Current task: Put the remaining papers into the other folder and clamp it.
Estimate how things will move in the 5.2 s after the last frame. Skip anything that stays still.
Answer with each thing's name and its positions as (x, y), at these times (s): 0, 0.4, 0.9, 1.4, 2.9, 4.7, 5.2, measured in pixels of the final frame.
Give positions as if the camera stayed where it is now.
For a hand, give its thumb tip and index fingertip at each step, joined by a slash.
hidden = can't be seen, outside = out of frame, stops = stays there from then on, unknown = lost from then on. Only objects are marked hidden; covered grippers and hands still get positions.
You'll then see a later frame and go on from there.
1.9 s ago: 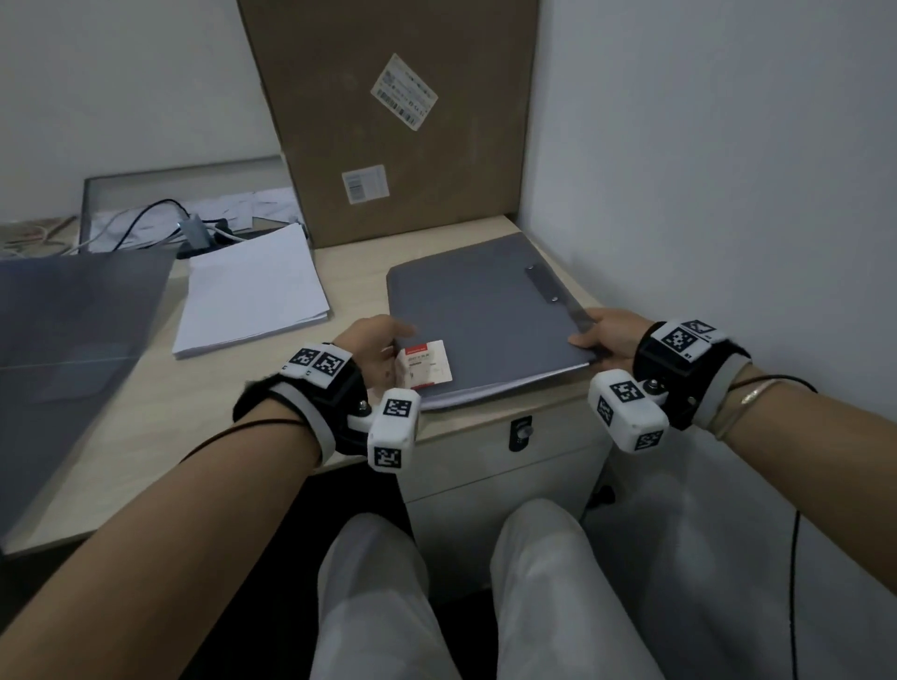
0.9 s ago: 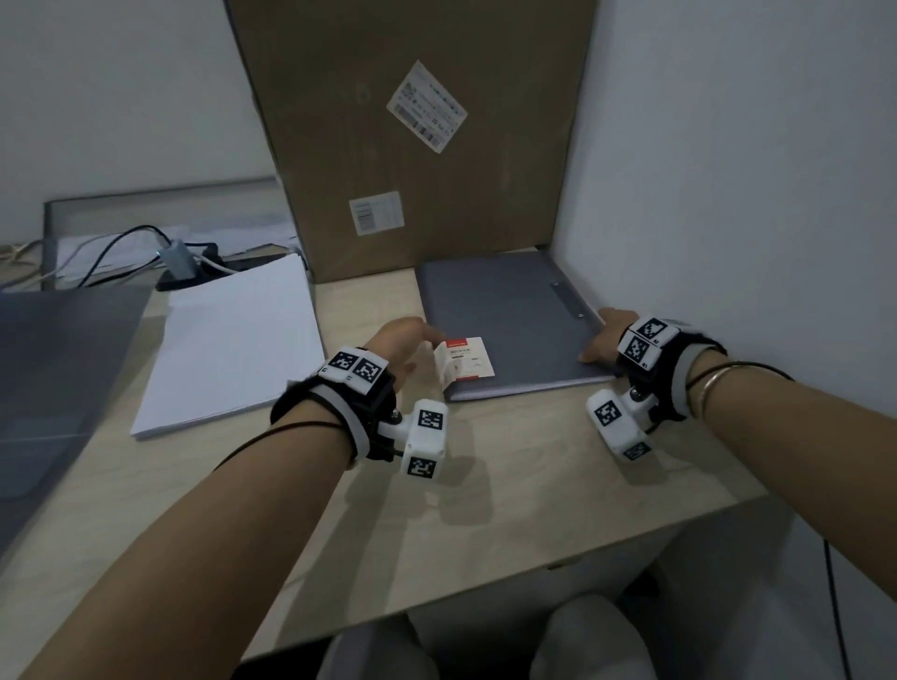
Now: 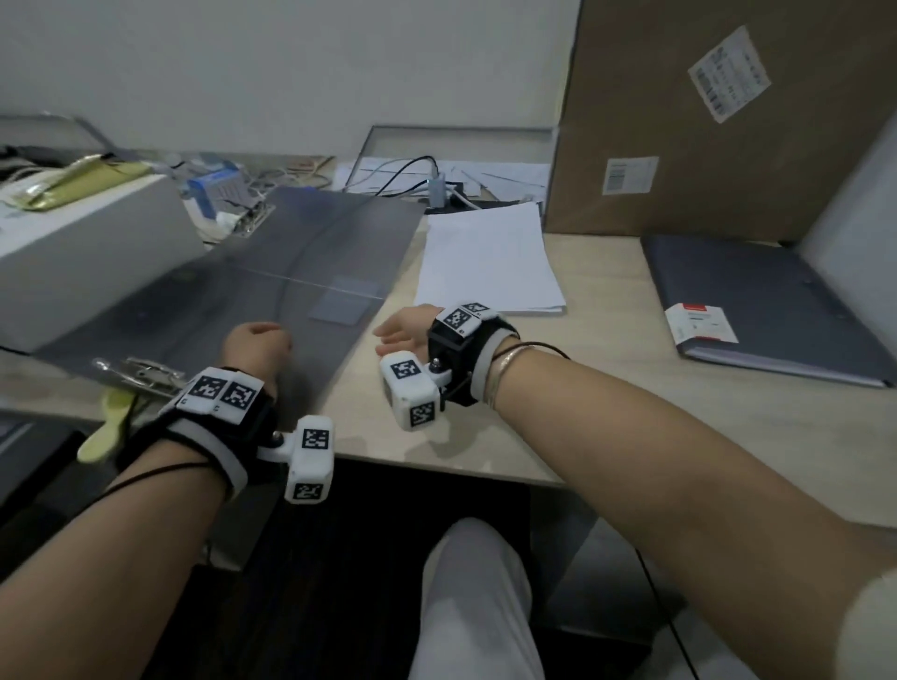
open gray folder with two metal clamps: (266, 280) (264, 275) (337, 206) (573, 173) (607, 376) (620, 436) (620, 436)
stack of white paper: (486, 258) (486, 258) (486, 258) (486, 258) (486, 258) (483, 250) (471, 201)
left hand: (287, 343)/(286, 327) (283, 335)/(286, 314) (295, 296)/(287, 278) (444, 290)/(460, 280) (426, 403)/(448, 384) (435, 266)/(421, 268) (418, 213)/(419, 195)
right hand: (376, 340)/(377, 342) (337, 299)/(353, 314) (403, 253)/(399, 241) (603, 268)/(612, 264) (828, 424)/(833, 396) (530, 288)/(550, 280) (518, 258)/(542, 257)

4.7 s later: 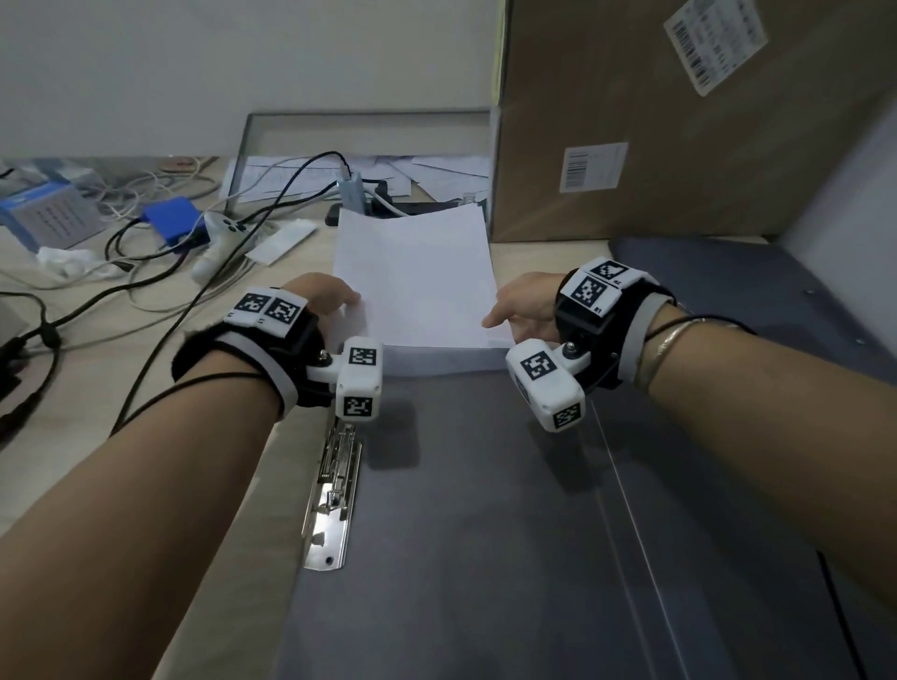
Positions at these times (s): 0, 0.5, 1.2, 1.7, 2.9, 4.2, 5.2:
open gray folder with two metal clamps: (603, 519) (603, 519) (603, 519) (603, 519) (603, 519) (603, 519) (642, 456)
stack of white paper: (416, 278) (391, 216) (367, 254) (362, 273) (297, 186) (522, 330) (483, 480)
left hand: (355, 301)/(339, 302) (316, 242)/(316, 213) (290, 300)/(296, 274) (287, 304)/(291, 279) (221, 267)/(204, 209) (357, 426)/(344, 392) (348, 451)/(348, 410)
right hand: (481, 330)/(506, 316) (462, 292)/(493, 281) (462, 288)/(462, 254) (447, 318)/(452, 284) (366, 235)/(382, 238) (619, 360)/(608, 324) (583, 488)/(570, 442)

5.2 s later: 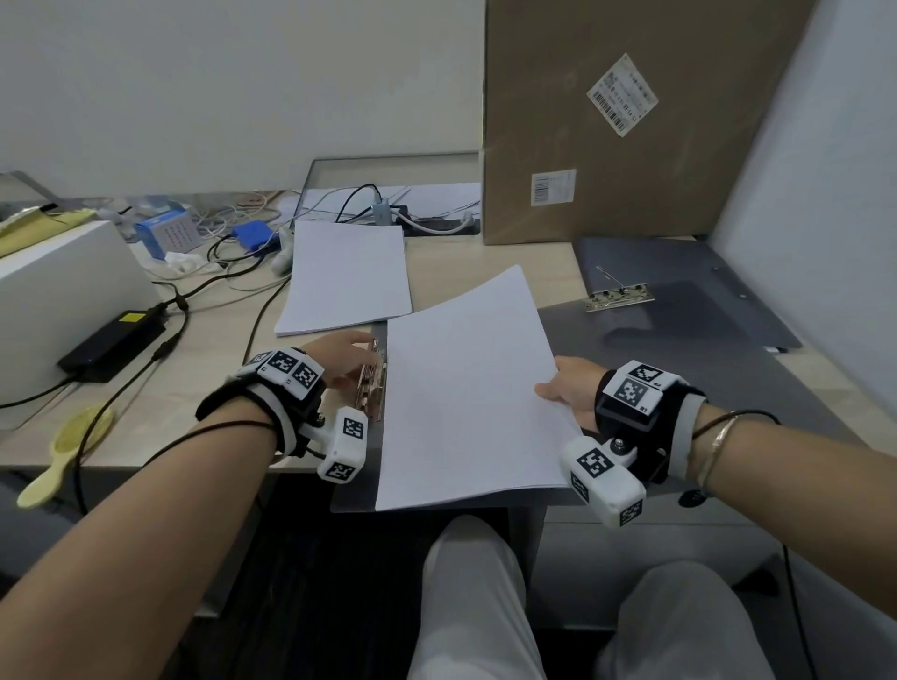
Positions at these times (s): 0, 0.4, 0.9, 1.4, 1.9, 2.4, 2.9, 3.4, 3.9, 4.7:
open gray folder with two metal clamps: (582, 379) (589, 381) (600, 390) (597, 393) stops
stack of white paper: (469, 395) (487, 396) (501, 401) (494, 396) (493, 403) stops
left hand: (378, 360)/(378, 343) (390, 357)/(391, 350) (417, 360)/(421, 347) (416, 350)/(420, 335) (417, 350)/(422, 335) (415, 340)/(419, 330) (411, 325)/(421, 324) (422, 349)/(398, 377) (407, 373)/(398, 382) (416, 400)/(376, 397)
right hand: (535, 392)/(531, 370) (553, 398)/(550, 379) (567, 401)/(565, 381) (565, 393)/(563, 375) (566, 386)/(570, 389) (553, 411)/(560, 364) (550, 405)/(556, 358) (551, 413)/(555, 371) stops

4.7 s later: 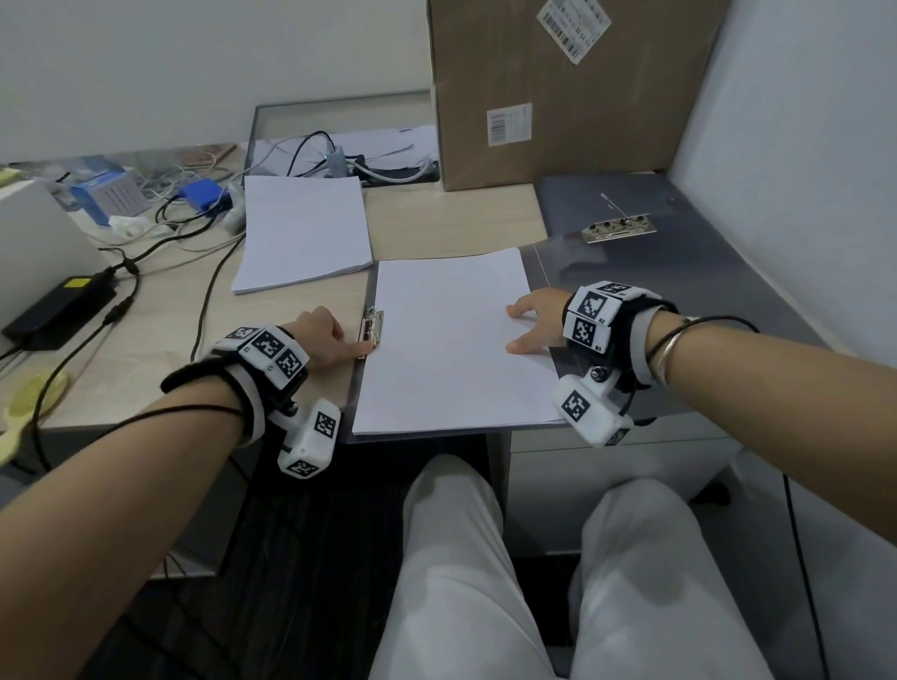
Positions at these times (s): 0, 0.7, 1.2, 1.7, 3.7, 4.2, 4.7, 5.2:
open gray folder with two metal clamps: (552, 334) (552, 334) (552, 334) (552, 334) hidden (408, 322) (415, 326) (415, 326)
stack of white paper: (455, 339) (459, 350) (459, 350) (459, 350) hidden (288, 308) (251, 247) (251, 247)
stack of white paper: (304, 230) (304, 230) (301, 218) (297, 221) (492, 286) (431, 296) (425, 256) (398, 295)
left hand: (376, 343)/(335, 343) (284, 259)/(286, 266) unknown
right hand: (504, 348)/(512, 308) (400, 248)/(407, 243) (345, 267)/(359, 256) (346, 253)/(356, 250) (565, 313)/(551, 301) (497, 310)/(486, 299) (497, 292)/(483, 277) (486, 230)/(480, 227)

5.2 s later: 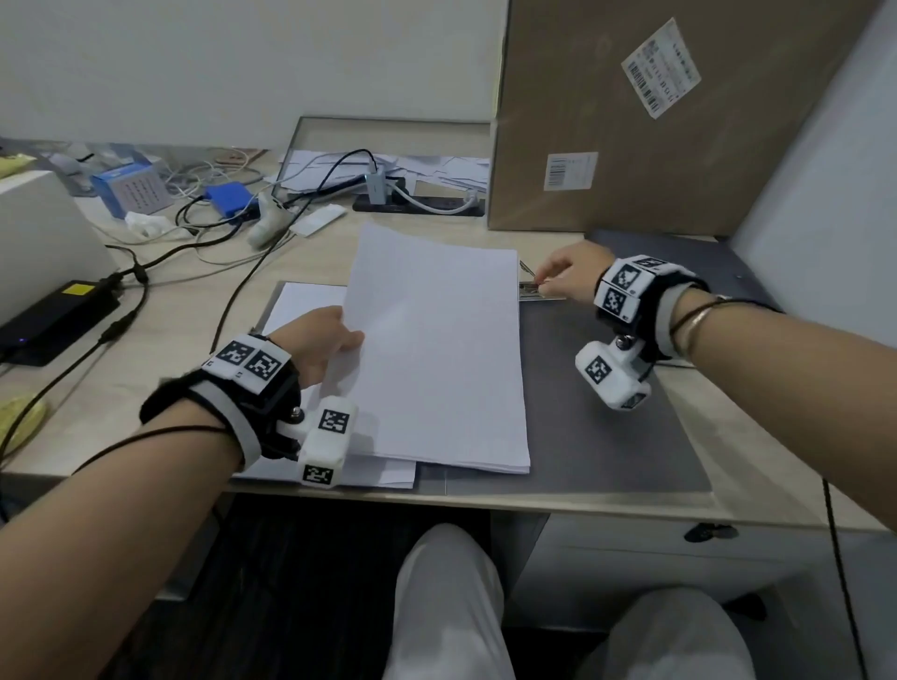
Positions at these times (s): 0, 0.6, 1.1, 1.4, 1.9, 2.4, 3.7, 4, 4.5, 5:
open gray folder with two metal clamps: (448, 386) (409, 379) (409, 377) (407, 375) (394, 367) stops
stack of white paper: (432, 351) (381, 355) (384, 357) (401, 374) (446, 393) (483, 372) (492, 383) (495, 381) (494, 385) (498, 374)
left hand: (354, 337)/(363, 335) (302, 352)/(309, 352) (307, 352)/(322, 346) (321, 364)/(339, 360) (368, 376)/(384, 377) (390, 373)/(403, 373) (403, 361)/(406, 357) (405, 361)/(411, 357) (402, 363)/(405, 357) (409, 354)/(415, 349)
right hand: (541, 291)/(533, 287) (505, 292)/(493, 265) (548, 296)/(553, 278) (554, 294)/(554, 268) (533, 331)/(536, 350) (548, 339)/(554, 355) (567, 352)/(574, 359) (566, 354)/(574, 358) (566, 341)/(579, 357) (567, 335)/(578, 345)

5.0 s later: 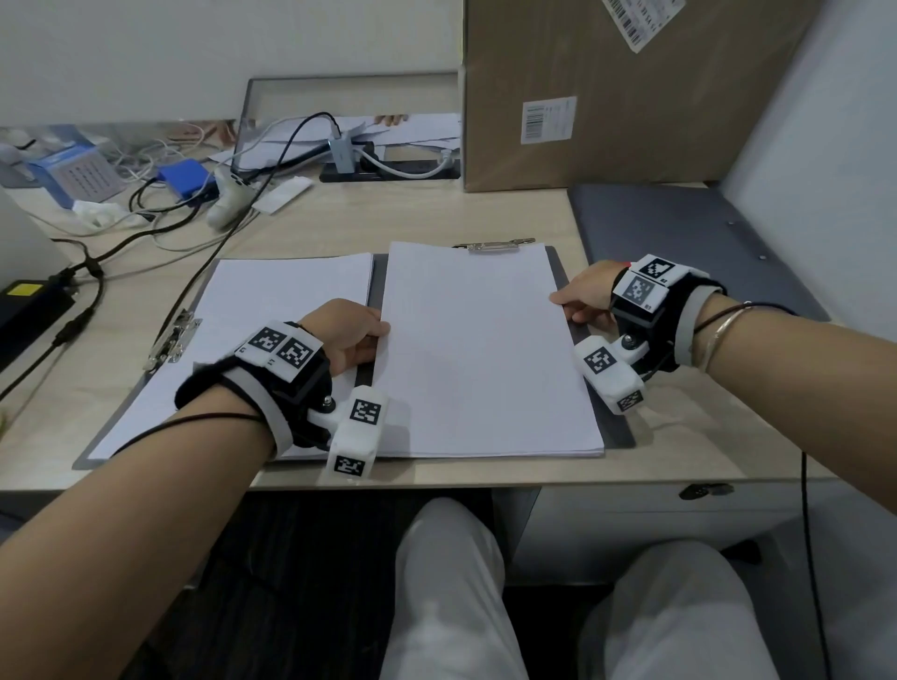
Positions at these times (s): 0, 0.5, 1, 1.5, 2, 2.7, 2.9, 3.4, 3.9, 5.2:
stack of white paper: (259, 325) (259, 325) (259, 325) (259, 325) (259, 325) (259, 325) (259, 325) (259, 325) (259, 325) (273, 353)
left hand: (386, 332)/(390, 326) (387, 323)/(387, 315) (386, 310)/(390, 293) (390, 301)/(389, 315) (418, 287)/(420, 264) (413, 315)/(422, 283) (415, 314)/(423, 282) (417, 312)/(422, 283) (415, 313)/(422, 283) (237, 372)/(204, 342)
right hand: (551, 299)/(562, 309) (553, 294)/(562, 305) (565, 299)/(562, 292) (564, 298)/(558, 289) (533, 240)/(543, 241) (484, 236)/(472, 228) (489, 234)/(460, 223) (485, 239)/(452, 245) (453, 242)/(471, 252) (586, 344)/(597, 338)

